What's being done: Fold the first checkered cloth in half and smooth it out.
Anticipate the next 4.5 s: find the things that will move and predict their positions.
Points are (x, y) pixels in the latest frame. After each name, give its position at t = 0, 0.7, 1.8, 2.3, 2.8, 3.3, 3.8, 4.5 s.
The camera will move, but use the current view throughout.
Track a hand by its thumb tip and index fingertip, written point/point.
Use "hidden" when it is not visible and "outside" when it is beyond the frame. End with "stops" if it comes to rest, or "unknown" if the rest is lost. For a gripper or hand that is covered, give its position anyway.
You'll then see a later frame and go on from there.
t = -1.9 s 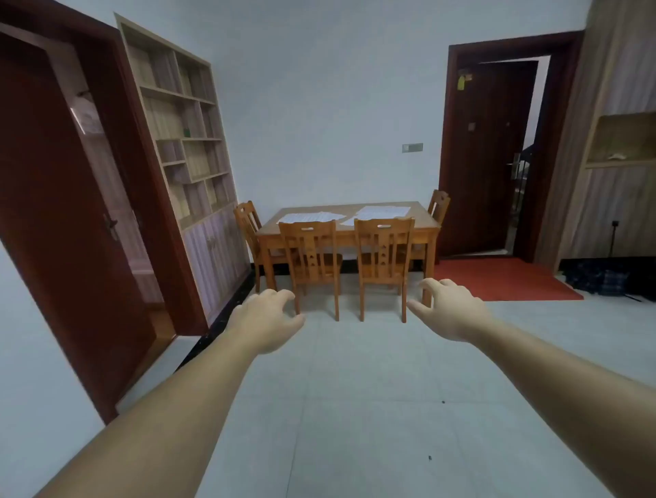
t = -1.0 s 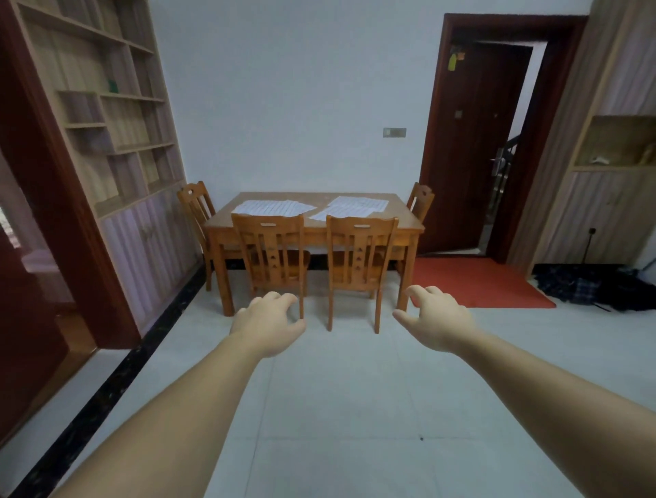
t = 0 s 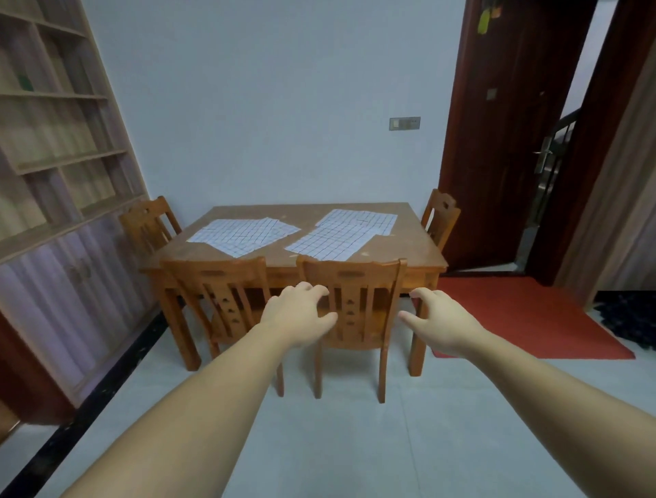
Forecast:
white checkered cloth: (358, 221) (358, 221) (358, 221) (358, 221) (358, 221) (371, 215) (383, 213) (395, 203)
left hand: (336, 308)/(328, 286) (393, 218)/(387, 211) (393, 207)/(386, 205) (383, 221)/(377, 221) (384, 225)/(378, 225) (392, 219)/(382, 206) (401, 199)/(402, 200) (402, 182)/(400, 180)
right hand: (395, 309)/(407, 290) (412, 221)/(416, 212) (404, 201)/(403, 198) (387, 225)/(383, 224) (388, 227)/(388, 229) (396, 206)/(391, 207) (416, 194)/(410, 193) (413, 167)/(411, 170)

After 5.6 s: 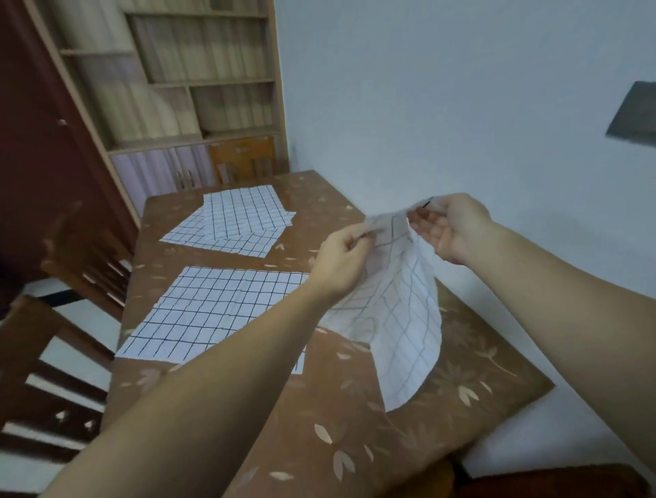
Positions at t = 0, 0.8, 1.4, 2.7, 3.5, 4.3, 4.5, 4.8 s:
white checkered cloth: (395, 303) (371, 276) (355, 270) (354, 302) (355, 314) (347, 296) (346, 299) (328, 310)
left hand: (372, 234)/(384, 238) (349, 215)/(351, 228) (311, 205)/(315, 217) (328, 265)/(330, 261) (324, 259)/(318, 256) (300, 241)/(298, 246) (301, 244)/(302, 248) (302, 251)/(307, 257)
right hand: (431, 211)/(421, 204) (397, 209)/(402, 195) (388, 189)/(384, 190) (378, 210)/(372, 219) (373, 274)/(372, 278) (369, 307)/(370, 311) (366, 290)/(363, 305) (358, 269)/(354, 281)

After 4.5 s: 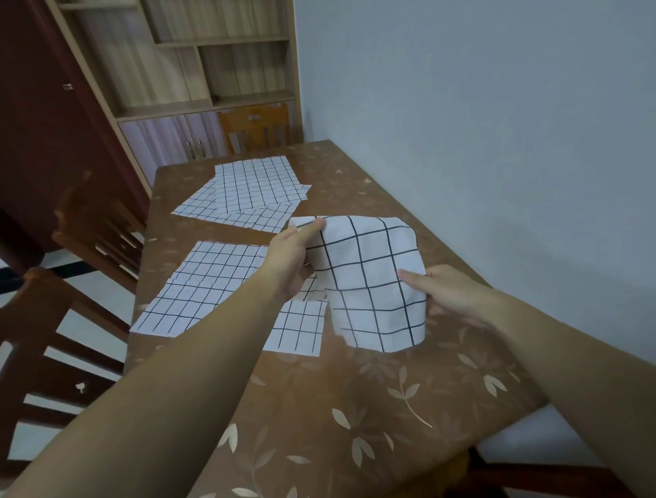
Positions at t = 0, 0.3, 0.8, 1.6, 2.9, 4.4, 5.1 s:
white checkered cloth: (369, 281) (349, 292) (363, 286) (366, 285) (348, 296) (374, 297) (342, 294)
left hand: (324, 222)/(325, 226) (326, 230)/(330, 236) (331, 261)/(327, 255) (328, 239)/(328, 231) (349, 254)/(345, 260) (301, 269)/(308, 255) (344, 238)/(342, 237)
right hand: (396, 275)/(392, 291) (391, 252)/(382, 264) (402, 246)/(399, 230) (408, 235)/(408, 228) (386, 282)/(388, 266) (412, 266)/(416, 263) (388, 297)/(390, 238)

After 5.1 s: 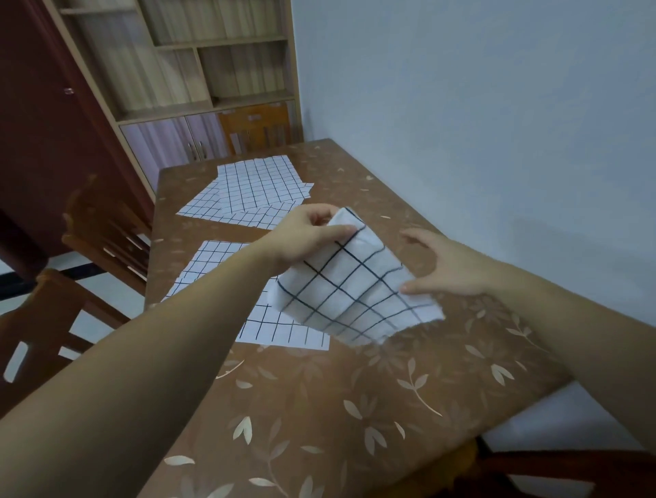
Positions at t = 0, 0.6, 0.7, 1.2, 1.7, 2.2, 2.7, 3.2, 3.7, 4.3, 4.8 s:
white checkered cloth: (354, 285) (376, 277) (382, 292) (375, 306) (377, 300) (368, 329) (391, 329) (408, 304) (410, 276) (397, 372) (414, 391)
left hand: (355, 231)/(353, 230) (314, 244)/(347, 271) (342, 267)/(352, 278) (339, 263)/(338, 273) (319, 275)/(312, 274) (392, 291)/(362, 299) (375, 270)/(375, 284) (364, 249)/(371, 252) (390, 309)/(386, 323) (388, 398)/(381, 389) (406, 404)/(399, 370)
right hand: (398, 288)/(399, 231) (401, 243)/(390, 241) (404, 252)/(394, 253) (417, 263)/(426, 240) (421, 256)/(416, 224) (387, 278)/(373, 239) (397, 283)/(404, 294) (401, 257)/(394, 258) (411, 269)/(407, 262) (423, 394)/(418, 384) (453, 404)/(456, 386)

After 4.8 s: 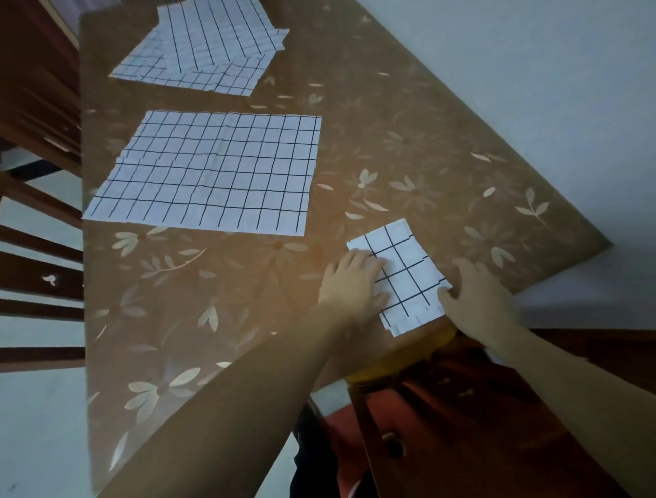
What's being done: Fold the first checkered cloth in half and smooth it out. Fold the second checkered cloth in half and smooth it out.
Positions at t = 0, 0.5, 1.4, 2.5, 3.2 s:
left hand: (389, 289)/(384, 254) (398, 301)/(369, 235) (285, 285)/(279, 249) outside (18, 192)/(48, 166)
right hand: (443, 288)/(449, 270) (383, 260)/(388, 234) (346, 294)/(360, 249) (40, 266)/(102, 227) (99, 228)/(140, 200)

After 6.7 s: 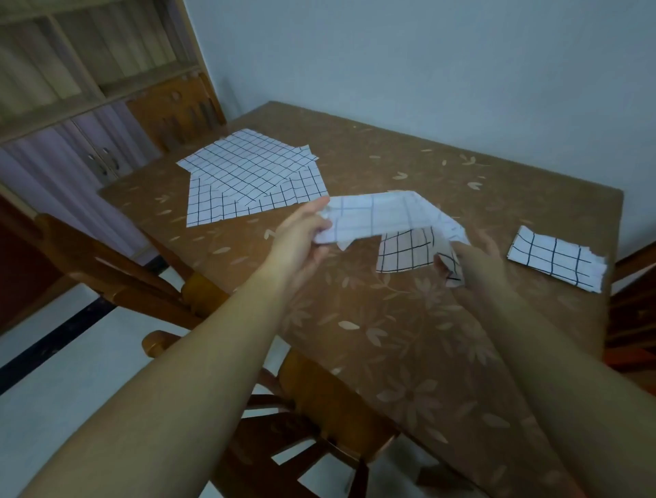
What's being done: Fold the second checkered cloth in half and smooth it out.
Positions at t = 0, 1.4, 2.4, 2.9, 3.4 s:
white checkered cloth: (395, 228) (406, 286) (421, 311) (426, 321) (418, 313)
left hand: (329, 227)/(332, 201) (346, 333)/(349, 309) (359, 312)/(349, 318) (361, 303)/(349, 297) (375, 302)/(362, 277)
right hand: (442, 245)/(467, 231) (507, 352)/(480, 322) (496, 328)/(505, 345) (506, 337)/(504, 340) (441, 321)/(450, 296)

